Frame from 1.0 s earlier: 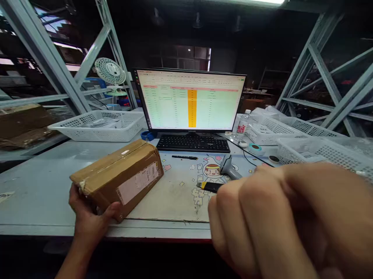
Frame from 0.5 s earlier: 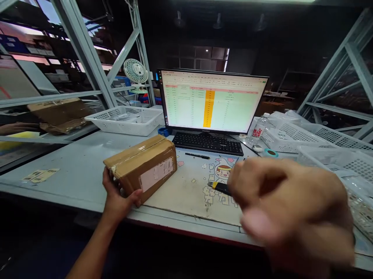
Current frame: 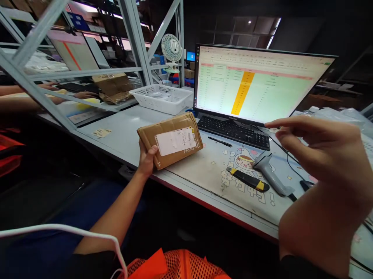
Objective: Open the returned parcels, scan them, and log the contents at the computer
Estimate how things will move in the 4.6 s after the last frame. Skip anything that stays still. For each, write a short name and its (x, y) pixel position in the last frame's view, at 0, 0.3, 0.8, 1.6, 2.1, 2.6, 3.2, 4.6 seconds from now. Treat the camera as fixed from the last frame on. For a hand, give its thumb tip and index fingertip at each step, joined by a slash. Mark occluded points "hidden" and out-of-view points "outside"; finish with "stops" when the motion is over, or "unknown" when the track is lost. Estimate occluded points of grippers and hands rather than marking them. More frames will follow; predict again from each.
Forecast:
brown cardboard parcel with white label: (172, 141) (187, 146) (202, 149) (210, 159) (213, 157) (217, 163) (221, 164) (220, 164)
left hand: (156, 145)/(152, 136) (166, 149)/(173, 147) (184, 175)/(193, 159) (203, 190)/(209, 171) (207, 185)/(215, 185) (219, 159)/(207, 134) (224, 157)/(218, 134) (224, 150)/(216, 137)
right hand: (276, 133)/(268, 128) (268, 136)/(259, 133) (231, 128)/(229, 109) (225, 135)/(223, 124) (225, 134)/(224, 125) (224, 142)/(222, 136) (228, 146)/(225, 139) (228, 146)/(225, 141)

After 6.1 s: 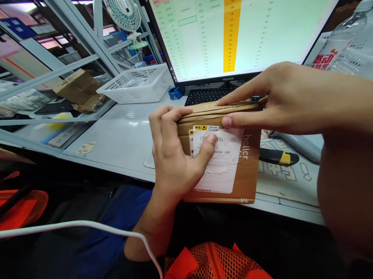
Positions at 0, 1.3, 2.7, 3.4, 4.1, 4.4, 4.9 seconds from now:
left hand: (216, 137)/(198, 114) (217, 148)/(199, 114) (218, 145)/(205, 114) (203, 139)/(202, 109) (201, 138)/(201, 109) (201, 139)/(200, 109) (199, 141)/(196, 106)
right hand: (223, 125)/(218, 111) (223, 123)/(222, 113) (222, 122)/(221, 112) (222, 120)/(218, 109) (223, 120)/(222, 109) (220, 120)/(220, 110) (364, 132)/(365, 119)

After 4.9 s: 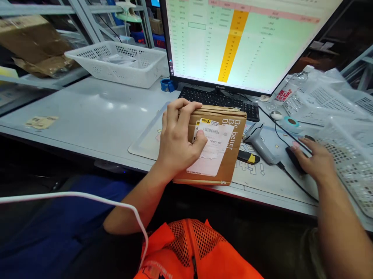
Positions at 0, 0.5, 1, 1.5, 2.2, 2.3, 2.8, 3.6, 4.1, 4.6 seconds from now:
brown cardboard parcel with white label: (210, 147) (208, 149) (210, 145) (209, 138) stops
left hand: (199, 133)/(205, 106) (198, 131)/(205, 106) (204, 129)/(207, 105) (195, 120)/(203, 99) (196, 119)/(203, 99) (197, 120)/(203, 101) (199, 120)/(202, 101) (200, 123)/(202, 102) (195, 117)/(202, 99) (193, 113)/(200, 98)
right hand: (294, 145)/(296, 138) (290, 153)/(294, 144) stops

